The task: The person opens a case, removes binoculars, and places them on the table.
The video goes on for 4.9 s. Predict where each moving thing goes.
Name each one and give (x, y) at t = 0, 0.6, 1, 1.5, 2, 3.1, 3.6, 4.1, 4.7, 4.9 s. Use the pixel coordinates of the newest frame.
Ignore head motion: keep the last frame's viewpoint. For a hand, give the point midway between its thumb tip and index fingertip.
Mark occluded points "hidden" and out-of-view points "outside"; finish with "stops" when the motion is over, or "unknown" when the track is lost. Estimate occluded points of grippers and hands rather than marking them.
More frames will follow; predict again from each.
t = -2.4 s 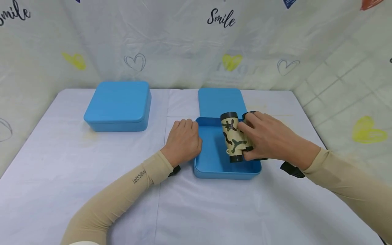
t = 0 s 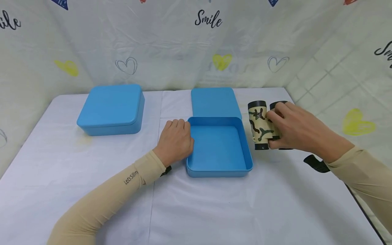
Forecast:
camouflage binoculars: (270, 125) (275, 126) (277, 127) (278, 129) (277, 132) (271, 139) stops
right hand: (276, 131) (280, 131) (283, 132) (283, 134) (281, 137) (275, 143) stops

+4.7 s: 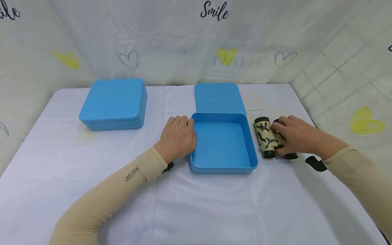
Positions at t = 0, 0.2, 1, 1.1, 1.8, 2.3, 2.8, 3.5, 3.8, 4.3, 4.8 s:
left hand: (194, 132) (196, 132) (167, 121) (162, 118) (129, 102) (110, 97) (92, 94) (80, 93) (82, 95) (82, 96) (87, 99)
right hand: (279, 141) (279, 140) (258, 113) (253, 109) (220, 89) (202, 80) (185, 75) (158, 80) (153, 84) (145, 90) (143, 94)

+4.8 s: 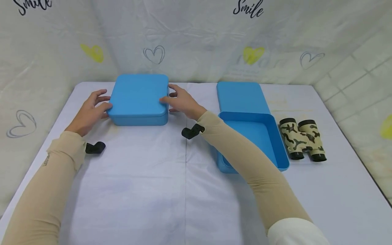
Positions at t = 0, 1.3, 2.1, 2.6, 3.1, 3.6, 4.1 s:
blue case base: (139, 111) (138, 117) (136, 125) (136, 130) (135, 135) (133, 139) (132, 143)
blue case lid: (139, 95) (138, 100) (137, 109) (136, 114) (135, 118) (134, 123) (132, 127)
left hand: (113, 94) (114, 103) (111, 112) (110, 118) (108, 123) (106, 127) (104, 132)
right hand: (169, 91) (168, 100) (168, 108) (168, 113) (168, 117) (167, 121) (166, 125)

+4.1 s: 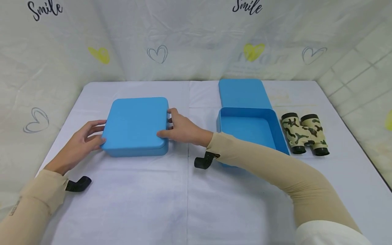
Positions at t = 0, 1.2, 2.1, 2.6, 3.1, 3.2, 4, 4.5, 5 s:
blue case lid: (136, 122) (132, 131) stops
left hand: (111, 128) (106, 136) (109, 128) stops

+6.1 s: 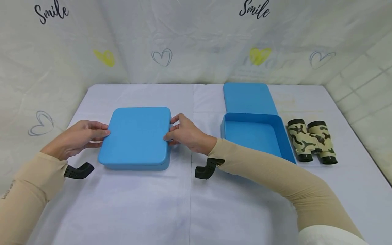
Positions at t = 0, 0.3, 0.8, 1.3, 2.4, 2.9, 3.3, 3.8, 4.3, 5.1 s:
blue case lid: (136, 135) (136, 135) (135, 135) (134, 135) (136, 119) (138, 110) (140, 104) (141, 95) (142, 89) (147, 83)
left hand: (114, 131) (114, 131) (113, 131) (111, 130) (112, 115) (114, 106) (116, 101) (117, 92) (118, 84) (124, 77)
right hand: (172, 130) (172, 131) (172, 131) (171, 131) (173, 115) (175, 105) (177, 98) (177, 90) (177, 84) (180, 79)

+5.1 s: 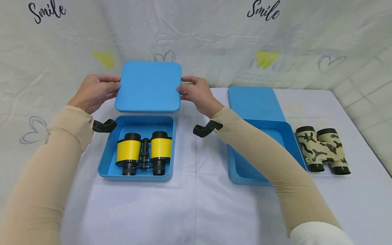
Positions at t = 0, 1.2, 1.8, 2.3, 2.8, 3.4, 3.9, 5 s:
blue case lid: (149, 86) (151, 93) (153, 99) (154, 103) stops
left hand: (125, 80) (131, 89) (134, 93) (135, 94) (138, 97) (133, 95) (123, 97) (116, 128)
right hand: (184, 82) (180, 88) (180, 91) (180, 93) (180, 100) (176, 99) (167, 104) (151, 132)

